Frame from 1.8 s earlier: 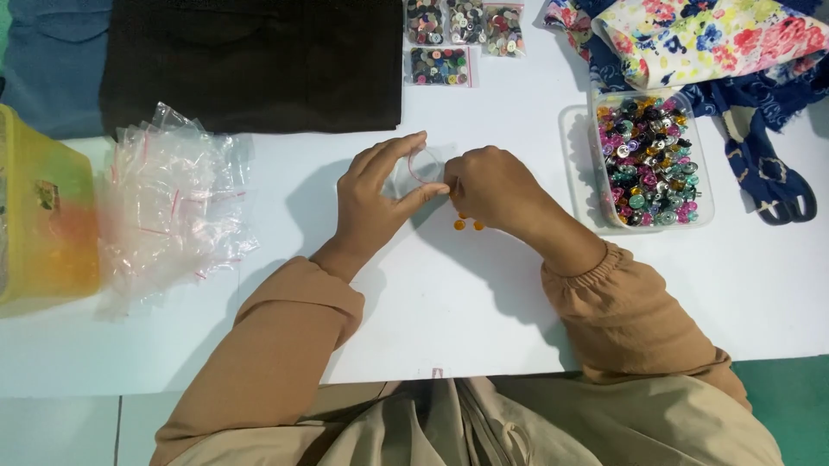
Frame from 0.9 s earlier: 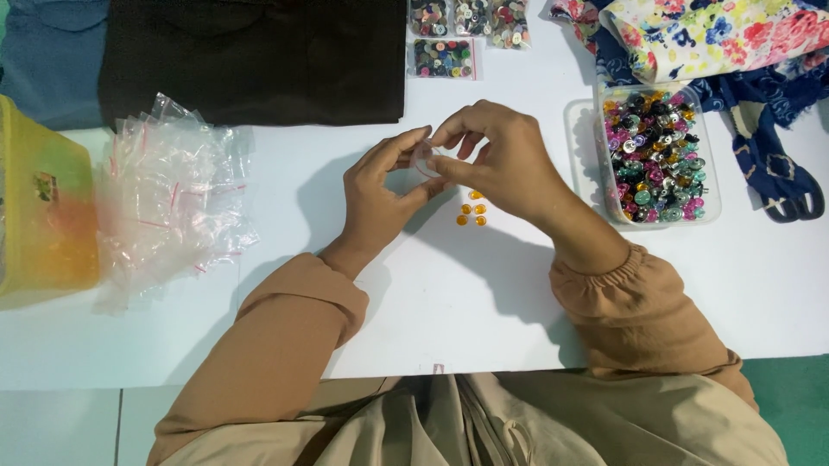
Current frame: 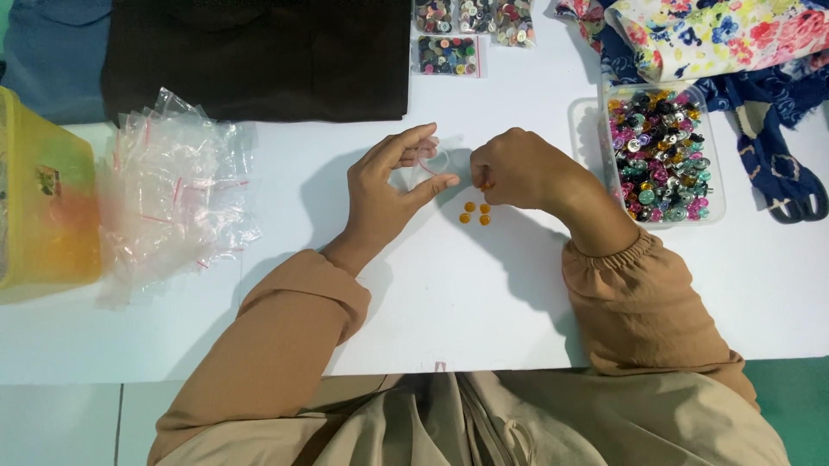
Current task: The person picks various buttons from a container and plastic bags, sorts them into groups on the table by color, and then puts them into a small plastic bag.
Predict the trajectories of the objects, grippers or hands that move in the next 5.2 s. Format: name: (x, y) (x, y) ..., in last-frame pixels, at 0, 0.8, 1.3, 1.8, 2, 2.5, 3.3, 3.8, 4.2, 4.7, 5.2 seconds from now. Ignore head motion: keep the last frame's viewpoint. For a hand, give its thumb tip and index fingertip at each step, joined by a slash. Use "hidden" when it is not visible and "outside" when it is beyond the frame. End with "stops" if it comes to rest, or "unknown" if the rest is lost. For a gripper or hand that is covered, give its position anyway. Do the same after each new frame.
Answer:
pair of orange buttons: (487, 185) (439, 146) hidden hidden hidden hidden hidden hidden hidden hidden hidden
pair of orange buttons: (477, 207) (477, 207) (477, 207) (474, 197) (473, 194) (443, 137) hidden hidden hidden hidden hidden
pair of orange buttons: (474, 219) (474, 219) (474, 219) (474, 219) (474, 219) (474, 219) (474, 219) (477, 212) (450, 146) hidden hidden
left hand: (456, 178)/(432, 127) (456, 177)/(431, 128) (454, 174)/(430, 125) (453, 174)/(431, 126) (454, 175)/(432, 127) (454, 174)/(431, 134) (453, 174)/(431, 126) (454, 174)/(432, 126) (456, 175)/(435, 129) (439, 162)/(435, 126) (440, 162)/(434, 134)
right hand: (494, 192)/(484, 187) (448, 155)/(440, 135) (492, 185)/(479, 183) (477, 206)/(467, 203) (480, 199)/(470, 193) (438, 143)/(444, 134) (478, 223)/(464, 206) (484, 216)/(472, 214) (446, 157)/(447, 137) (449, 158)/(437, 149) (437, 144)/(439, 137)

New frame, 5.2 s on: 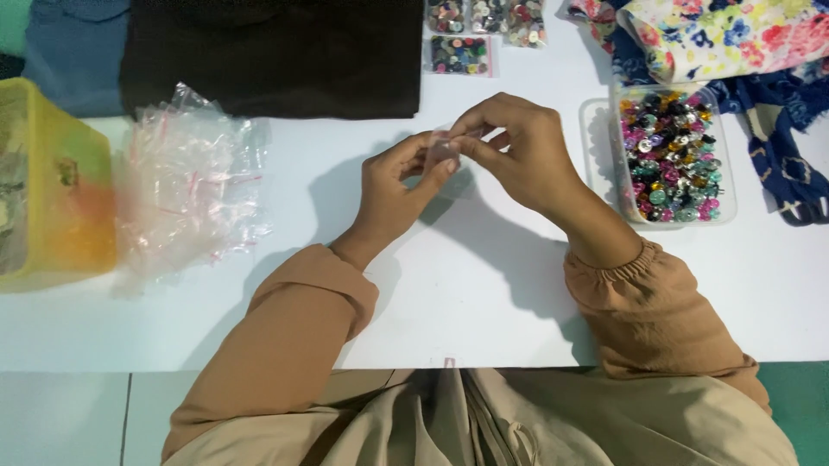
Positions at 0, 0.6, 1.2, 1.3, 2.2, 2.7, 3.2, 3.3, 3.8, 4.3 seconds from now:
small clear zip bag: (442, 151) (341, 212) outside outside (6, 266) (18, 266) hidden hidden hidden hidden
left hand: (454, 161)/(449, 134) (330, 233)/(327, 229) outside outside (23, 273)/(46, 266) outside (424, 168)/(430, 144) (498, 173)/(509, 152) (647, 169)/(661, 154) (655, 149)/(668, 132)
right hand: (452, 144)/(454, 136) (321, 205)/(317, 195) outside outside (81, 231)/(67, 240) (84, 168)/(96, 182) (497, 193)/(497, 189) (575, 174)/(575, 170) (700, 150)/(700, 137) (681, 153)/(685, 143)

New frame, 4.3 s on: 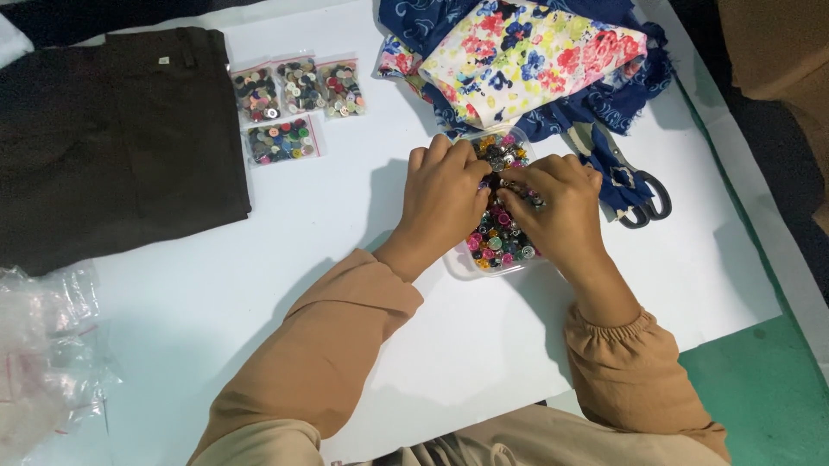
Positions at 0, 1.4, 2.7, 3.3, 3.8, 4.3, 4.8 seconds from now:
left hand: (481, 188)/(486, 171) (478, 196)/(473, 188) (345, 312)/(348, 296) (443, 194)/(445, 185) (451, 192)/(450, 189) (453, 187)/(448, 186) (374, 230)/(369, 225)
right hand: (503, 189)/(503, 178) (501, 188)/(509, 182) (462, 218)/(456, 207) (473, 184)/(468, 173) (471, 185)/(471, 176) (493, 170)/(496, 165) (493, 174)/(504, 182)

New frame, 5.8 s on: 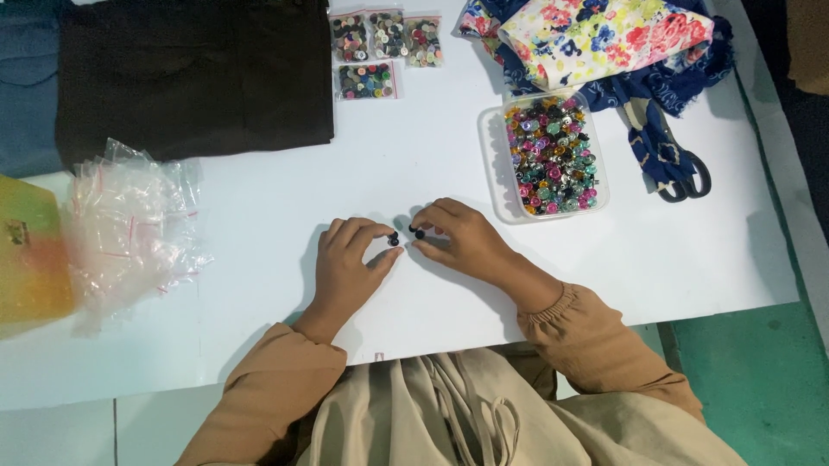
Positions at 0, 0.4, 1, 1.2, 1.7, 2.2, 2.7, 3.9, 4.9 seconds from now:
black button: hidden hidden hidden hidden hidden hidden (454, 179) (418, 231) hidden
left hand: (395, 247)/(390, 234) (411, 211)/(412, 192) (526, 122)/(528, 111) (526, 121)/(525, 113) (530, 120)/(531, 110) (520, 131)/(529, 119) (426, 182)/(430, 173) (399, 256)/(397, 241) (502, 145)/(512, 134)
right hand: (417, 240)/(413, 226) (510, 149)/(508, 138) (546, 116)/(544, 101) (542, 120)/(542, 105) (553, 110)/(557, 103) (557, 109)/(559, 101) (454, 190)/(454, 183) (421, 231)/(418, 223) (610, 66)/(608, 59)

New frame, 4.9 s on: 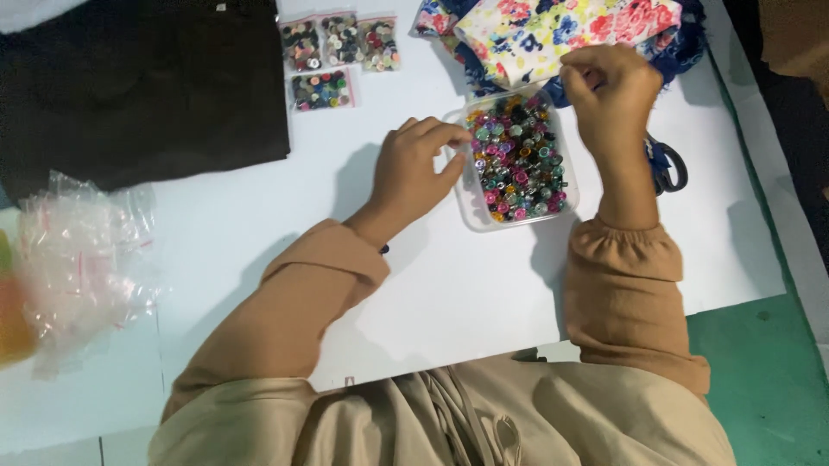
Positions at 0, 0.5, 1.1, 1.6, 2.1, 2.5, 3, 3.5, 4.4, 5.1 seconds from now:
left hand: (460, 154)/(469, 142) (499, 107)/(511, 91) (493, 111)/(495, 119) (497, 123)/(504, 104) (396, 274)/(392, 266) (372, 288)/(372, 285) (275, 319)/(266, 311) (64, 354)/(31, 353) (92, 326)/(66, 323) (92, 322)/(92, 309)
right hand: (568, 63)/(564, 57) (512, 114)/(511, 102) (521, 115)/(519, 103) (533, 106)/(534, 96) (391, 246)/(397, 250) (380, 267)/(385, 272) (345, 296)/(347, 298) (119, 325)/(87, 329) (98, 322)/(79, 330) (130, 286)/(93, 288)

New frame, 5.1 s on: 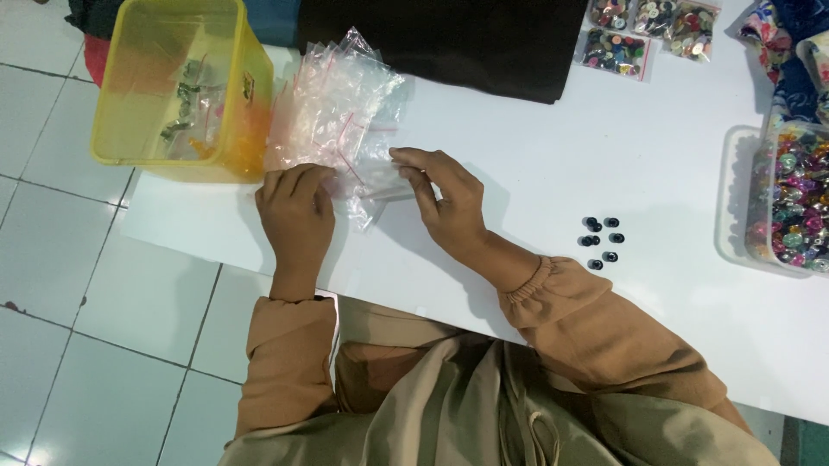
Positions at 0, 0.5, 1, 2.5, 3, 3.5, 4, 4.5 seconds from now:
small clear zip bag with red seal: (369, 188) (373, 194) (513, 148) (610, 172) (596, 180) (592, 151) (593, 165) (593, 175)
black button: (589, 221) (589, 221) (589, 221) (589, 221) (589, 221) (592, 221) (631, 181) (599, 176)
left hand: (318, 186)/(329, 175) (370, 192)/(362, 174) (412, 164)/(373, 117) (597, 166)/(600, 179) (603, 201)/(632, 157) (604, 172)/(604, 120) (613, 186)/(616, 135) (616, 188)/(629, 145)
right hand: (409, 167)/(394, 153) (387, 182)/(395, 176) (537, 118)/(544, 115) (610, 178)/(611, 172) (613, 186)/(613, 174) (600, 226)/(593, 217) (629, 187)/(632, 170) (633, 174)/(637, 159)

